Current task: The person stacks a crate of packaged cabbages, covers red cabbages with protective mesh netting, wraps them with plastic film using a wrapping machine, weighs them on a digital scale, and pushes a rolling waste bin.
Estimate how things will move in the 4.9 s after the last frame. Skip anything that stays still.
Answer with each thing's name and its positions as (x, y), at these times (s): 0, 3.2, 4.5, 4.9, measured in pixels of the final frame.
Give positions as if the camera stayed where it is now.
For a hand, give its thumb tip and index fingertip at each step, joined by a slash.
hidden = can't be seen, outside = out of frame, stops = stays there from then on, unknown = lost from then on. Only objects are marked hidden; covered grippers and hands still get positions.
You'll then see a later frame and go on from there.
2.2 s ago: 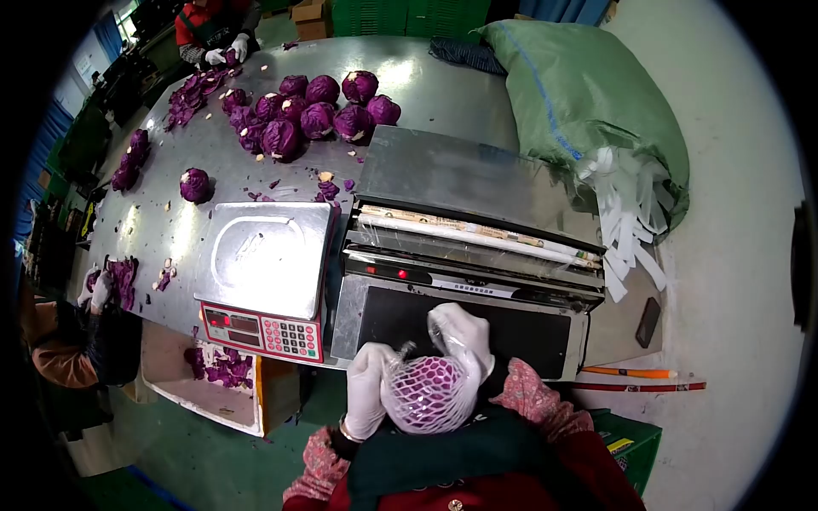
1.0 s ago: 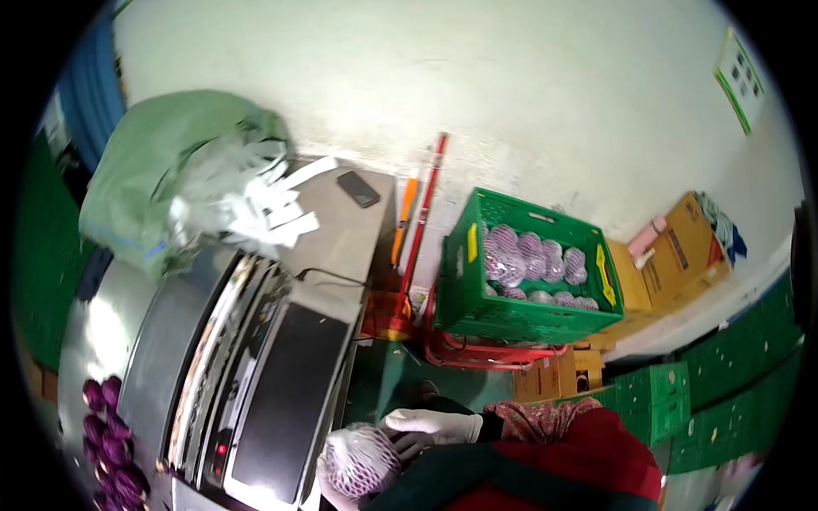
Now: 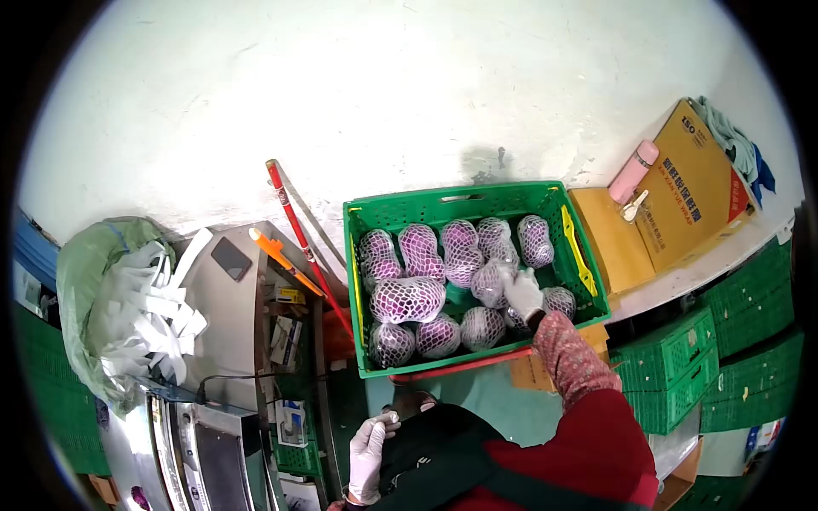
green crate of packaged cabbages: (470, 278) outside hidden hidden

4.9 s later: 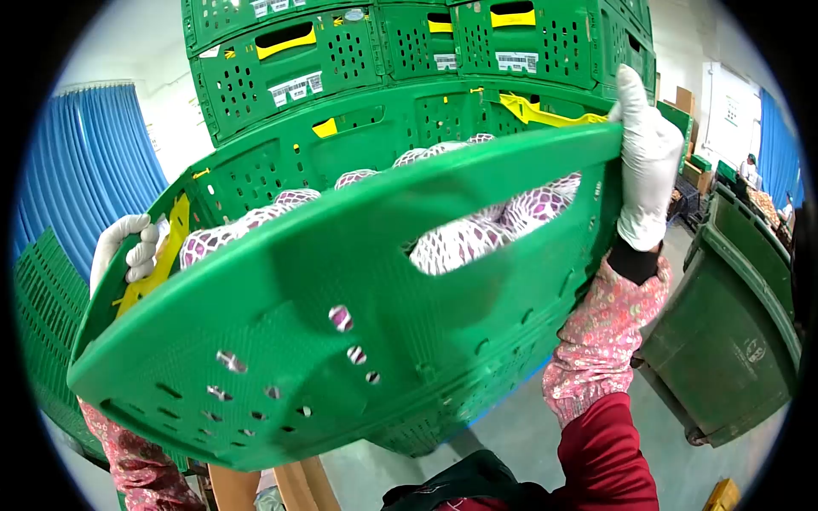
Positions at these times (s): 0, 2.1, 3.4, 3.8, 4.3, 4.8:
left hand: (138, 232)/(145, 232) outside unknown
right hand: (620, 78)/(610, 120) (213, 504)/(196, 494) unknown

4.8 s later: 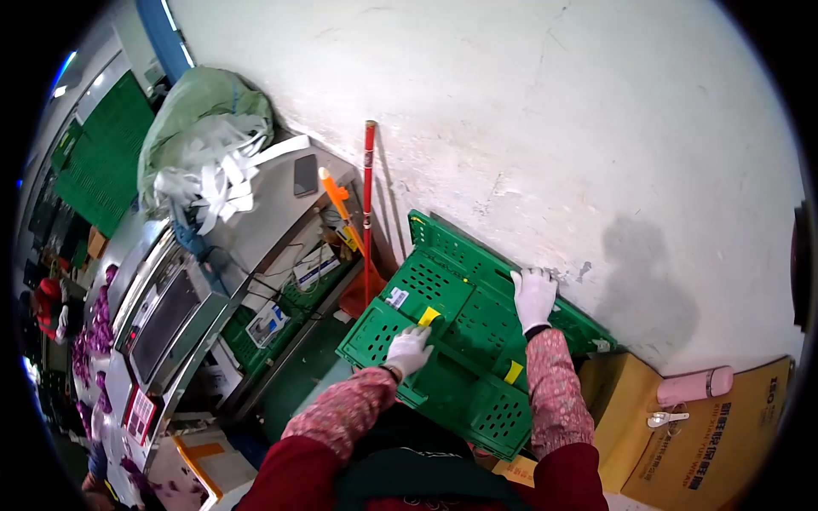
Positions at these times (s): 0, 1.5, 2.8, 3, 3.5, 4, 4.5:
green folding crate: (467, 339) (460, 335) (361, 336) (309, 341) (262, 336) hidden hidden
white foam mesh net: hidden hidden hidden hidden hidden (189, 190) (114, 259)
left hand: (430, 349)/(426, 332) (390, 357)/(384, 344) (319, 335)/(306, 299) (211, 388)/(208, 374) (134, 381)/(129, 378) (142, 381)/(136, 384) (97, 343)/(99, 344)
right hand: (512, 277)/(523, 282) (514, 274)/(524, 280) (455, 370)/(467, 367) (288, 337)/(289, 334) (216, 240)/(214, 235) (195, 201)/(194, 194) (116, 265)/(115, 263)

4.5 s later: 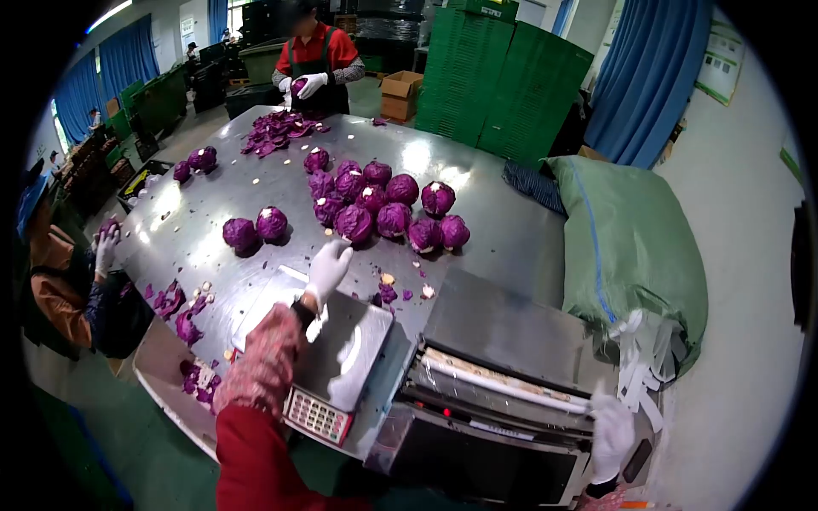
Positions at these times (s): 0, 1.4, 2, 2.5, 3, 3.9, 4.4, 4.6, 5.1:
white foam mesh net: (606, 411) (572, 457) (528, 459) (405, 437) (503, 351) (499, 351) (488, 356) (486, 440) (427, 470)
large red cabbage: (354, 224) (329, 320) (319, 322) stops
small red cabbage: (329, 210) (329, 210) (329, 210) (329, 210) (329, 210) (291, 218) (274, 311) stops
left hand: (349, 248)/(346, 245) (362, 331)/(332, 293) (519, 432)/(531, 421) (388, 452)/(392, 452) (300, 238)/(315, 246) (296, 235)/(285, 200) (274, 327)/(251, 300) (281, 353)/(259, 326) (388, 437)/(411, 447)
right hand: (598, 418)/(598, 412) (590, 423)/(595, 421) (551, 410)/(553, 409) (469, 438)/(452, 431) (526, 313)/(523, 317) (497, 324)/(510, 325) (504, 329)/(511, 326) (497, 391)/(491, 386) (502, 452)/(470, 445)

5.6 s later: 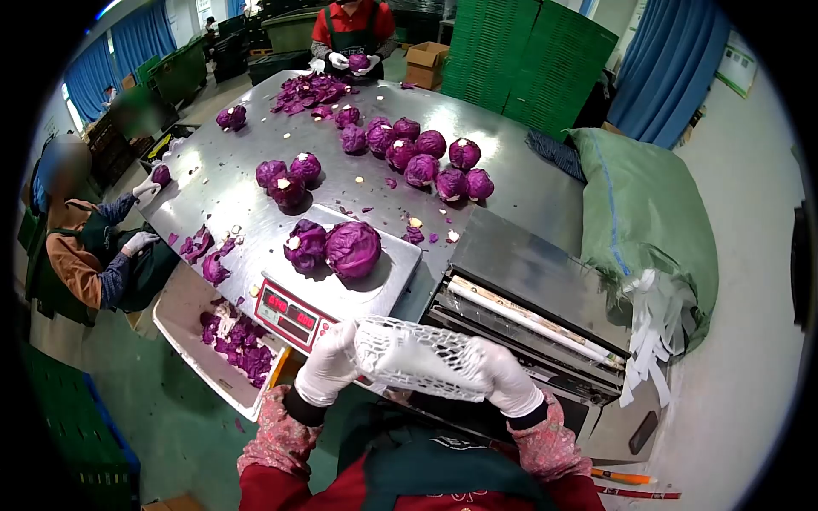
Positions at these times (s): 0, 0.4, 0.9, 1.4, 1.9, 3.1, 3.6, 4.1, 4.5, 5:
white foam mesh net: (419, 358) (381, 321) (330, 258) (341, 247) (414, 375) (517, 397) (524, 399) (540, 402) (529, 405) (530, 406)
large red cabbage: (353, 249) (353, 249) (353, 249) (361, 254) (441, 376) (538, 404) (547, 402) (555, 401) (547, 396) (552, 407)
small red cabbage: (307, 245) (307, 245) (307, 245) (314, 245) (378, 369) (493, 388) (499, 397) (507, 401) (499, 401) (499, 403)
left hand: (344, 323)/(380, 321) (323, 327)/(330, 322) (280, 230)/(276, 226) (294, 216)/(322, 227) (377, 318)/(401, 336) (498, 417)/(511, 379) (500, 418)/(506, 383) (499, 432)/(523, 395) (506, 432)/(520, 398) (496, 435)/(501, 376)
right hand: (475, 359)/(459, 344) (432, 297)/(443, 300) (381, 232)/(384, 231) (392, 218)/(377, 238) (477, 349)/(459, 344) (519, 433)/(568, 396) (525, 420)/(564, 387) (586, 419)/(595, 410) (546, 438)/(568, 415) (547, 420)/(586, 393)

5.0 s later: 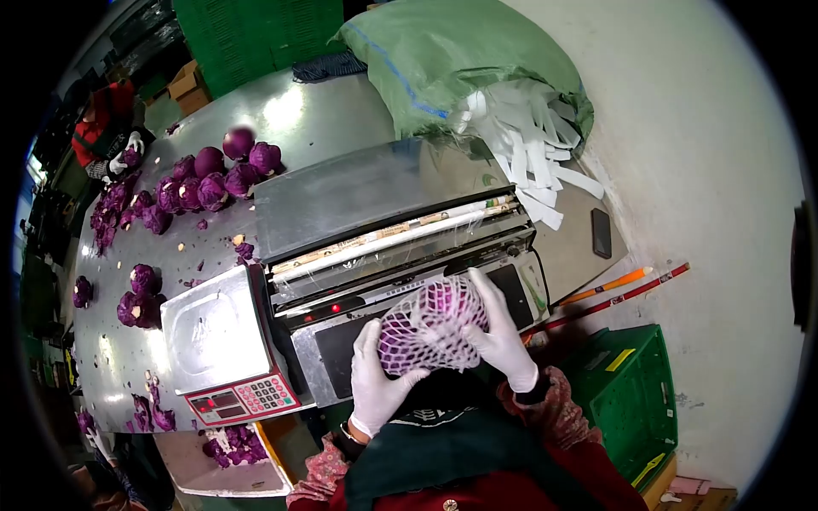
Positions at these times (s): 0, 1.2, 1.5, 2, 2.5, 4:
white foam mesh net: (432, 324) (361, 171) (360, 174) (360, 174) (360, 174) (409, 348)
large red cabbage: (452, 310) (351, 157) (357, 154) (357, 154) (357, 154) (424, 367)
small red cabbage: (403, 342) (372, 190) (366, 198) (366, 198) (366, 198) (388, 325)
clear plastic wrapping film: hidden hidden hidden (389, 246) (381, 253) (415, 333)
left hand: (426, 374)/(375, 323) (396, 202)/(337, 179) (368, 229)/(309, 186) (283, 285)/(288, 268) (276, 282)/(286, 279) (365, 353)/(390, 342)
right hand: (453, 332)/(476, 272) (343, 125)/(341, 135) (391, 118)/(389, 113) (497, 215)/(472, 206) (482, 221)/(475, 213) (419, 307)/(439, 343)

